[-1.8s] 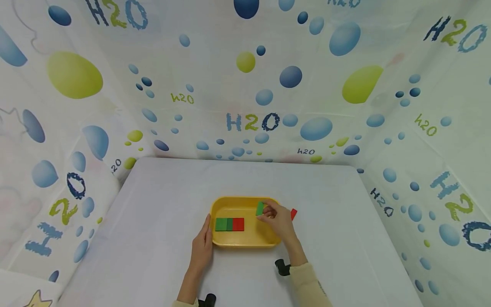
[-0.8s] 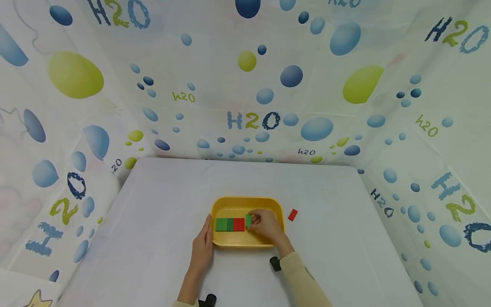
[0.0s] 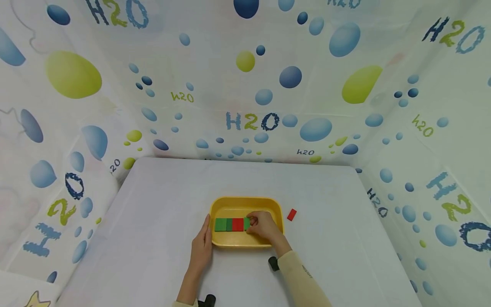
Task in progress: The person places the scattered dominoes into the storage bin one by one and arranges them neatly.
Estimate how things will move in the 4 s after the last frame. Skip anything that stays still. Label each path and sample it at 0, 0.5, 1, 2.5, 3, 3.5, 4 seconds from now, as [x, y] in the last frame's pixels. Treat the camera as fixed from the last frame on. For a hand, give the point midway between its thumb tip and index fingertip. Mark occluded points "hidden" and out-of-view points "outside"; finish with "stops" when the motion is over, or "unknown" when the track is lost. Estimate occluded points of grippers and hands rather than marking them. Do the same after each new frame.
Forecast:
right hand: [240, 225] [240, 226] [240, 226] [243, 217] [270, 200] [292, 199] [290, 212]

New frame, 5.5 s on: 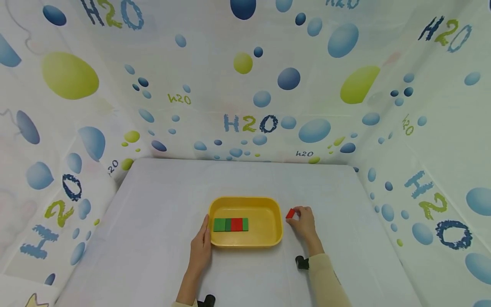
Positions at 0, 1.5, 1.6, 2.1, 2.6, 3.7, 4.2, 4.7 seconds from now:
red domino: [291, 214] [294, 200] [293, 198] [277, 198] [258, 210] [252, 223] stops
right hand: [285, 215] [288, 201] [286, 199] [271, 199] [251, 211] [245, 224] stops

